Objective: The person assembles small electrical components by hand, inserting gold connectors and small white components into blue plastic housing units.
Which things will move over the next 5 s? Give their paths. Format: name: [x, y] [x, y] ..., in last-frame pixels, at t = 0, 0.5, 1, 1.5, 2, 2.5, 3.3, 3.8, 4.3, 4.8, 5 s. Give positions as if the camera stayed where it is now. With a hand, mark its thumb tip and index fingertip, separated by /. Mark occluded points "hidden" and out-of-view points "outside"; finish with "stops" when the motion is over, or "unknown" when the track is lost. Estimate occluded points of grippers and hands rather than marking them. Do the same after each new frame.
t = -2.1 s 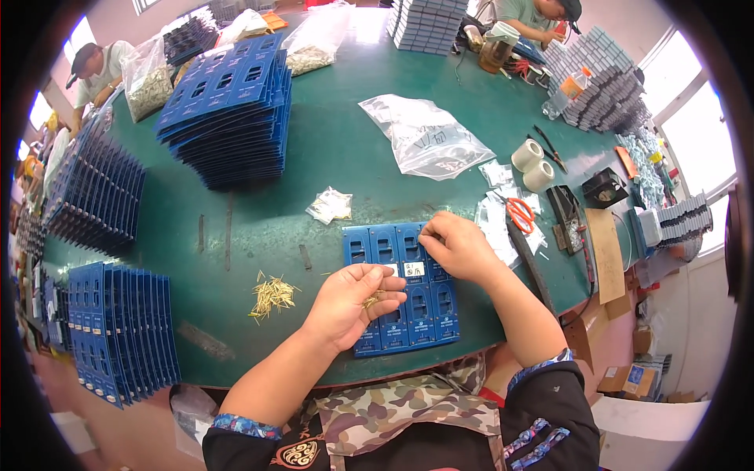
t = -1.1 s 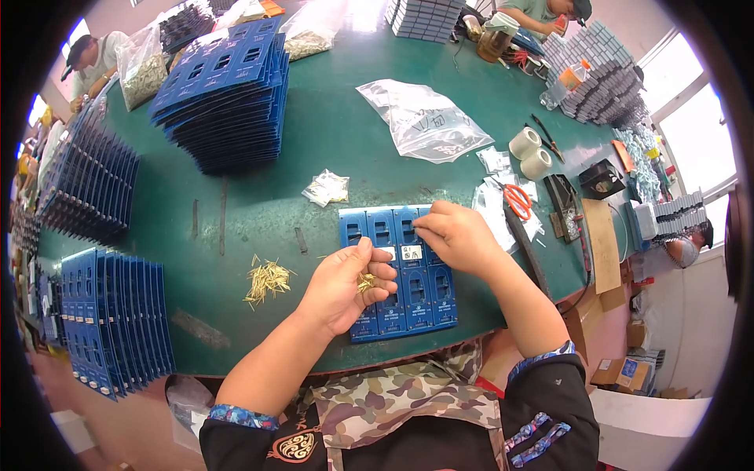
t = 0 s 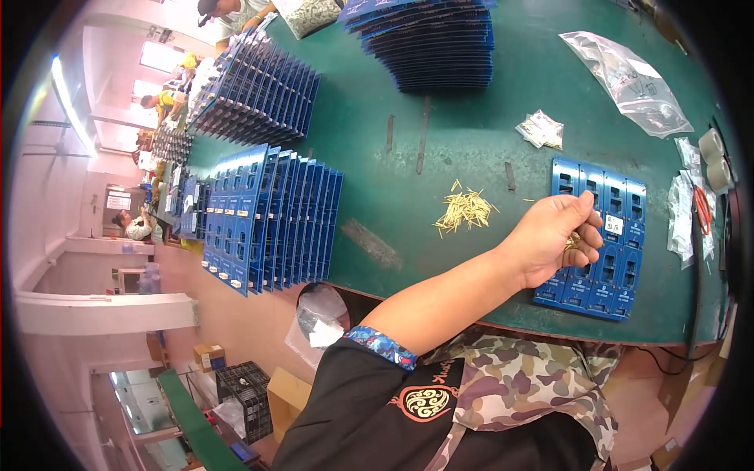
handful of gold connector pins: [573, 241] [578, 245] [577, 247] [573, 246] [572, 260] [579, 258] [587, 252] [589, 249] [588, 254] [591, 258] [586, 238]
left hand: [585, 190]/[593, 222] [592, 196]/[599, 225] [590, 197]/[596, 228] [589, 194]/[596, 229] [588, 202]/[594, 249] [600, 217]/[602, 239] [609, 215]/[609, 232] [609, 212]/[610, 233] [607, 209]/[610, 234] [609, 217]/[614, 239] [600, 216]/[607, 214]
right hand: [651, 180]/[647, 154] [631, 189]/[627, 162] [590, 199]/[585, 172] [675, 215]/[670, 180] [599, 230]/[593, 224] [611, 232]/[614, 233] [641, 221]/[644, 221] [638, 228]/[641, 222] [640, 239]/[641, 228] [625, 232]/[627, 230] [649, 213]/[649, 214]

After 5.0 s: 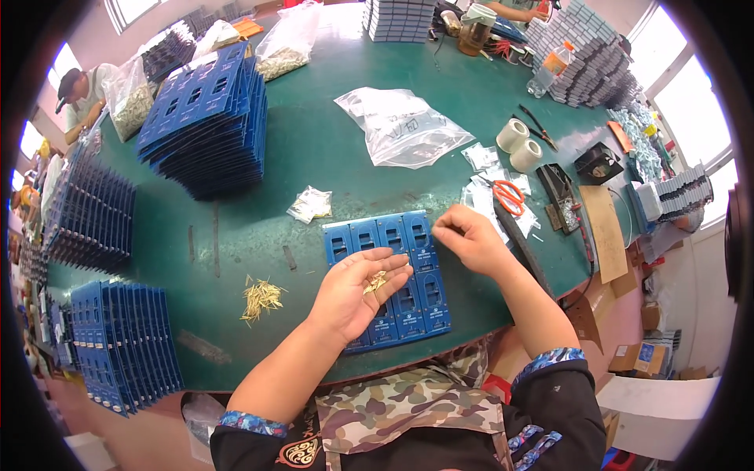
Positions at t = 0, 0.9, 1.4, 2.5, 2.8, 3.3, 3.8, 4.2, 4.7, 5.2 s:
handful of gold connector pins: [376, 283] [380, 289] [376, 288] [373, 282] [375, 284] [376, 285] [372, 280] [374, 278] [384, 296] [387, 301]
left hand: [380, 260]/[392, 253] [385, 261]/[399, 261] [385, 260]/[397, 263] [376, 259]/[388, 254] [381, 259]/[389, 255] [380, 260]/[393, 258] [371, 251]/[381, 254] [362, 245]/[382, 251] [390, 263]/[399, 271] [396, 276]/[405, 277]
right hand: [439, 232]/[440, 232] [435, 242]/[439, 240] [431, 243]/[435, 239] [438, 256]/[434, 243] [437, 257]/[432, 244] [437, 255]/[434, 245] [415, 286]/[413, 274] [395, 303]/[384, 294] [407, 268]/[410, 264] [431, 285]/[419, 271]

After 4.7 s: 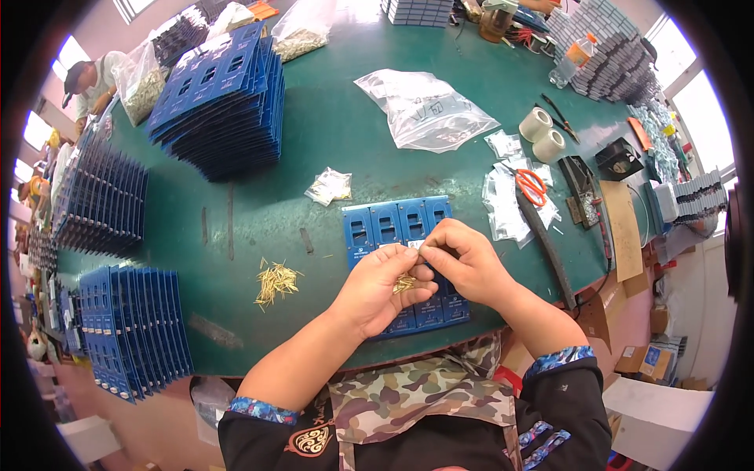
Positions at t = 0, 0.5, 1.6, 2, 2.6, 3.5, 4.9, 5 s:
left hand: [410, 249]/[420, 258] [416, 262]/[425, 263] [406, 245]/[420, 248] [404, 244]/[413, 251] [403, 242]/[415, 248] [398, 235]/[417, 248] stops
right hand: [428, 254]/[430, 251] [450, 273]/[439, 258] [449, 225]/[447, 218] [456, 227]/[450, 213] [450, 238]/[444, 223] [420, 257]/[422, 251] [451, 222]/[451, 215] [455, 224]/[452, 215]

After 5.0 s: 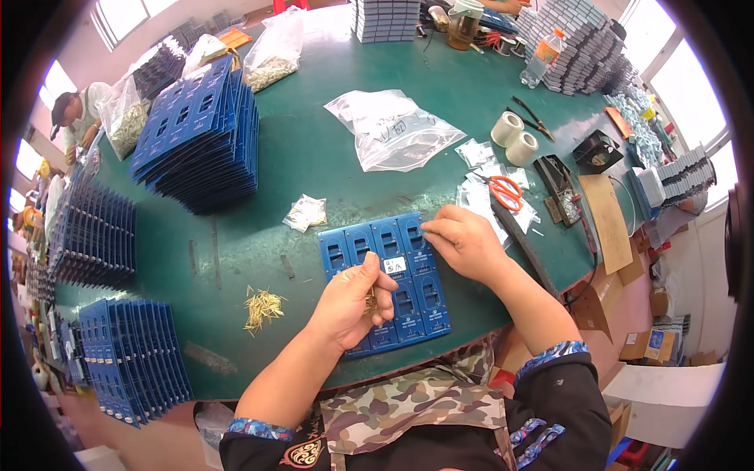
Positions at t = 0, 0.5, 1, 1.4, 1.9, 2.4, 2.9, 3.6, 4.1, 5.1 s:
handful of gold connector pins: [371, 304] [370, 306] [370, 302] [377, 307] [330, 273] [333, 274] [332, 274] [327, 270] [290, 305] [301, 338]
left hand: [369, 253]/[388, 286] [365, 251]/[388, 284] [364, 250]/[386, 282] [371, 255]/[393, 290] [311, 234]/[331, 241] [315, 234]/[335, 241] [315, 235]/[336, 242] [306, 234]/[325, 238] [255, 281]/[275, 279] [301, 332]/[304, 309]
right hand: [431, 238]/[427, 230] [427, 249]/[427, 237] [429, 248]/[429, 238] [388, 272]/[386, 272] [427, 225]/[431, 225] [430, 228]/[433, 227] [425, 231]/[429, 227] [425, 249]/[425, 230] [391, 299]/[386, 267] [378, 369]/[376, 366]

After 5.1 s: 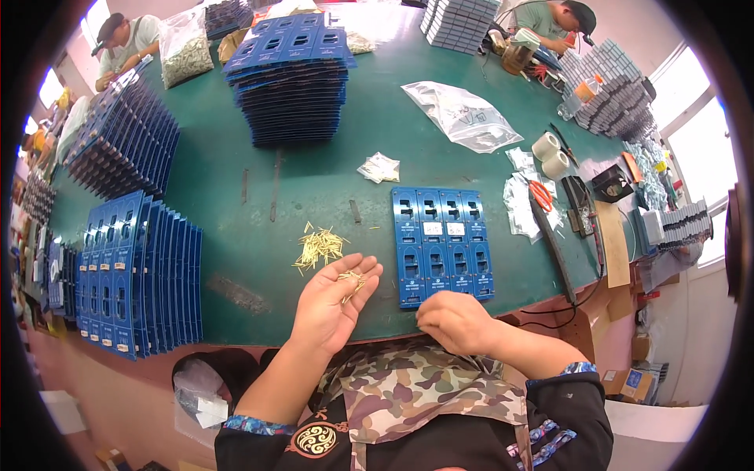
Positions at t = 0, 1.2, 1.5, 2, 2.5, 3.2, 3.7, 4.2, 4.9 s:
blue plastic housing panel with white labels: [443, 245] [431, 223] stops
handful of gold connector pins: [352, 285] [368, 283] [364, 288] [365, 286] [366, 287] [373, 302] [375, 302] [377, 295] [366, 287]
left hand: [355, 278]/[361, 257] [372, 255]/[382, 258] [368, 258]/[380, 264] [367, 257]/[384, 260] [368, 254]/[384, 264] [381, 261]/[390, 287] [382, 263]/[392, 288] [378, 269]/[392, 269] [371, 264]/[380, 262]
right hand: [424, 327]/[427, 321] [432, 253]/[437, 249] [424, 244]/[427, 243] [414, 250]/[418, 248] [413, 258]/[417, 255] [397, 267]/[388, 257] [396, 270]/[393, 270] [403, 258]/[404, 262] [418, 249]/[423, 248]

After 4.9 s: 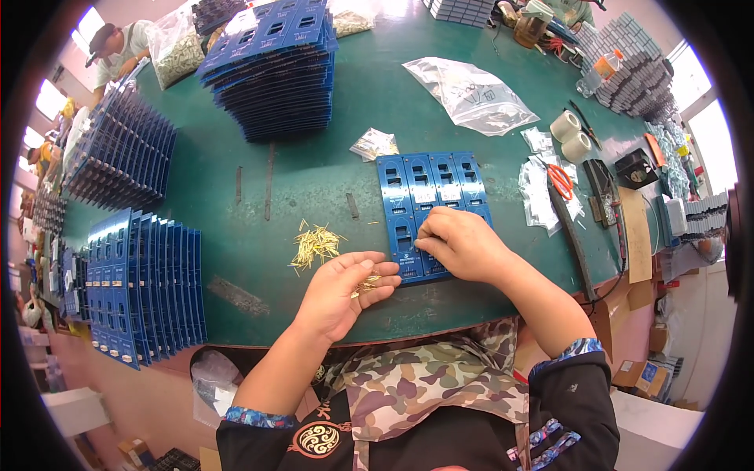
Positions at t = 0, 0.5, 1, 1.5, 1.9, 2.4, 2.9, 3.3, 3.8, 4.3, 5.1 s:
handful of gold connector pins: [366, 285] [367, 286] [363, 287] [360, 287] [360, 290] [366, 290] [376, 304] [367, 294] [375, 287] [367, 285] [363, 284]
left hand: [370, 261]/[382, 257] [370, 258]/[385, 262] [365, 263]/[381, 256] [362, 256]/[375, 261] [364, 255]/[378, 263] [367, 259]/[381, 266] [387, 269]/[398, 283] [374, 254]/[385, 266] [382, 253]/[392, 262] [370, 250]/[383, 257] [366, 249]/[380, 254]
right hand: [423, 243]/[428, 242] [418, 243]/[422, 240] [422, 253]/[421, 248] [423, 261]/[422, 248] [427, 263]/[419, 248] [426, 264]/[420, 250] [406, 274]/[393, 261] [425, 231]/[418, 227] [409, 269]/[396, 256] [415, 232]/[417, 229] [419, 241]/[414, 231]

